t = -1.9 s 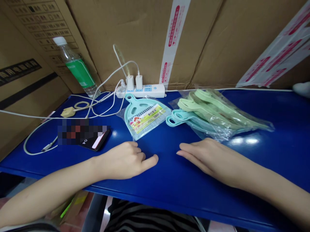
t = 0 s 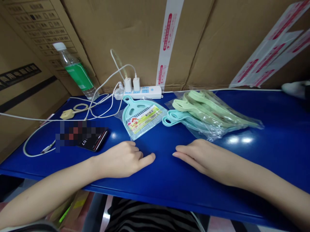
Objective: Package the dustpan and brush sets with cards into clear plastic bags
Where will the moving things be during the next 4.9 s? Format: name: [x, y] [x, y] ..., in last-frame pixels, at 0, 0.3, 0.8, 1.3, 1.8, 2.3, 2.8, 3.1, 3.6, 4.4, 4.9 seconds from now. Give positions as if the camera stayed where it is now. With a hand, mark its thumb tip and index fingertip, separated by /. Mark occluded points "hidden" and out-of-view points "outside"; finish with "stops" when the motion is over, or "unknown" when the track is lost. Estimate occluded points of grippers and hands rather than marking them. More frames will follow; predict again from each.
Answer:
left hand: [142, 157]/[152, 155] [143, 158]/[153, 156] [148, 160]/[147, 160] [148, 161]/[139, 167] stops
right hand: [172, 152]/[187, 166] [172, 152]/[188, 166] [174, 154]/[191, 169] [173, 153]/[193, 169] [173, 154]/[195, 169] [172, 155]/[194, 169] [173, 153]/[194, 169] [172, 156]/[191, 170] [173, 156]/[190, 170] [170, 157]/[184, 167] [183, 127]/[183, 100]

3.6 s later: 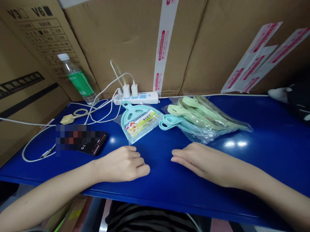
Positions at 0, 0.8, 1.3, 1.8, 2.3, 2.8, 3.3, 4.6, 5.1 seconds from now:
light blue dustpan: [139, 120] [139, 120] [139, 120] [139, 120] [139, 120] [140, 120] [142, 121] [155, 135] [155, 133]
light blue brush: [139, 117] [139, 117] [139, 117] [139, 117] [139, 117] [138, 117] [141, 119] [154, 133] [154, 131]
yellow printed card: [142, 122] [142, 122] [142, 122] [142, 122] [143, 121] [144, 122] [146, 123] [158, 141] [158, 139]
clear plastic bag: [139, 123] [139, 123] [139, 123] [139, 123] [141, 123] [141, 122] [143, 124] [156, 140] [158, 146]
pile of bagged dustpan sets: [204, 121] [204, 121] [204, 121] [205, 117] [213, 112] [214, 109] stops
green dustpan and brush set: [206, 110] [206, 110] [206, 110] [210, 105] [218, 104] [221, 102] stops
left hand: [145, 163]/[137, 170] [145, 163]/[137, 170] [145, 163]/[137, 170] [145, 163]/[137, 170] [126, 136]/[130, 138] [120, 135]/[132, 132] [127, 140]/[136, 140] [140, 159]/[146, 162] [142, 151]/[146, 150]
right hand: [168, 158]/[185, 171] [166, 159]/[179, 169] [178, 131]/[177, 106] [181, 123]/[178, 105] [187, 116]/[185, 98] [189, 112]/[188, 95] [191, 111]/[187, 93] [174, 135]/[174, 141] [178, 150]/[185, 158]

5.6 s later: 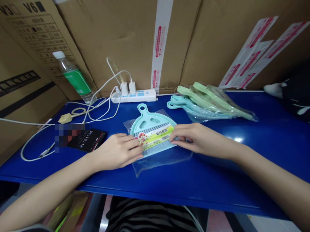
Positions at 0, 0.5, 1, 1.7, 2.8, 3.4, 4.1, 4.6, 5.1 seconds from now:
light blue dustpan: [153, 131] [152, 130] [152, 131] [154, 133] [158, 137] [160, 136] [161, 128] [159, 129] [159, 130]
light blue brush: [152, 129] [151, 128] [151, 130] [152, 129] [154, 135] [156, 134] [161, 125] [158, 127] [158, 127]
yellow printed card: [155, 137] [155, 137] [155, 139] [156, 138] [166, 135] [171, 134] [176, 125] [174, 128] [173, 129]
clear plastic bag: [155, 143] [156, 143] [155, 144] [158, 145] [166, 141] [165, 141] [145, 129] [82, 127] [32, 109]
left hand: [144, 155]/[142, 150] [144, 152]/[141, 145] [140, 145]/[136, 146] [136, 137]/[136, 128] [132, 141]/[145, 136] [135, 142]/[149, 136] [112, 133]/[123, 132] [40, 128]/[50, 122] [16, 123]/[29, 120]
right hand: [173, 141]/[171, 145] [172, 135]/[171, 140] [168, 143]/[166, 138] [174, 136]/[165, 124] [179, 123]/[168, 114] [170, 128]/[163, 115] [176, 122]/[171, 107] [173, 126]/[167, 110] [172, 125]/[169, 109]

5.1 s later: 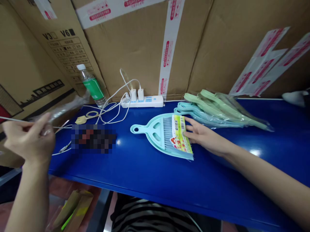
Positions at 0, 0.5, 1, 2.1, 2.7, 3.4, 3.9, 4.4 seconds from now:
light blue dustpan: [166, 135] [165, 135] [163, 139] [158, 153] [164, 142] [159, 130] [155, 115] [170, 104]
light blue brush: [165, 132] [164, 133] [165, 138] [153, 150] [159, 142] [173, 141] [190, 140] [190, 139]
yellow printed card: [180, 134] [182, 135] [182, 133] [146, 115] [151, 114] stops
clear plastic bag: [61, 111] [92, 118] stops
left hand: [49, 122]/[57, 119] [73, 130]/[86, 125] [137, 140]/[138, 131] [136, 144]/[140, 136] [144, 150]/[142, 140] [142, 136]/[141, 130] [136, 112]/[137, 107] [154, 99]/[155, 97]
right hand: [178, 131]/[176, 115] [178, 127]/[174, 116] [177, 132]/[172, 115] [150, 112]/[147, 110] [151, 165]/[160, 161] [165, 153]/[173, 155] [178, 150]/[186, 155] [172, 151]/[178, 151]

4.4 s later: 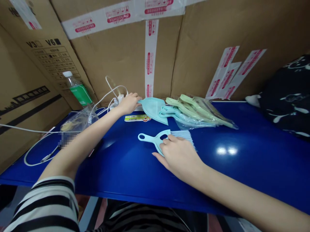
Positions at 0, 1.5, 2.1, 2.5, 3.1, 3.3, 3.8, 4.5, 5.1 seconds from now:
light blue brush: [166, 140] [172, 147] [176, 149] [175, 146] [170, 145] stops
green dustpan and brush set: [201, 107] [201, 107] [201, 107] [202, 106] [197, 106] [185, 104] [139, 151] [137, 156] [135, 162]
yellow printed card: hidden hidden hidden hidden hidden hidden [147, 139] [143, 143] [135, 147]
clear plastic bag: hidden hidden hidden hidden [200, 108] [188, 107] [141, 145] [137, 151] [133, 154]
left hand: [140, 104]/[141, 102] [147, 136]/[152, 136] [149, 138]/[155, 137] [148, 136]/[153, 135] [136, 149]/[144, 145] [134, 147]/[138, 144] [125, 128]/[126, 127] [128, 133]/[128, 136] [122, 126]/[125, 128]
right hand: [155, 152]/[162, 152] [175, 120]/[175, 114] [181, 118]/[180, 102] [196, 98]/[199, 97] [199, 104]/[197, 107] [184, 108]/[184, 112] [141, 173]/[144, 175] [142, 174]/[147, 179] [139, 183]/[145, 187]

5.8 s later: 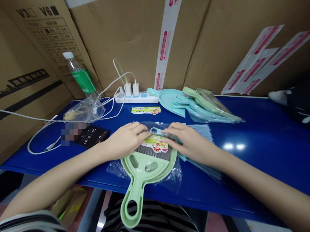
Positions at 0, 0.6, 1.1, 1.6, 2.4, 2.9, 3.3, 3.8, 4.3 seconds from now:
green dustpan and brush set: [147, 161] [156, 139] [158, 136] [158, 140] [158, 146] [154, 144] [155, 133] [164, 133] [165, 128]
yellow printed card: [153, 143] [157, 128] [168, 130] [174, 128] [156, 115] [146, 108] stops
clear plastic bag: [147, 156] [159, 144] [161, 142] [162, 145] [164, 150] [160, 150] [160, 140] [170, 140] [169, 135]
left hand: [144, 139]/[150, 135] [141, 156]/[151, 144] [131, 137]/[140, 130] [127, 137]/[130, 139] [127, 136]/[130, 139] [125, 134]/[139, 127] [123, 130]/[138, 119] [134, 130]/[148, 122] [136, 132]/[151, 130]
right hand: [163, 138]/[160, 135] [174, 125]/[175, 129] [169, 132]/[164, 123] [178, 127]/[183, 128] unknown

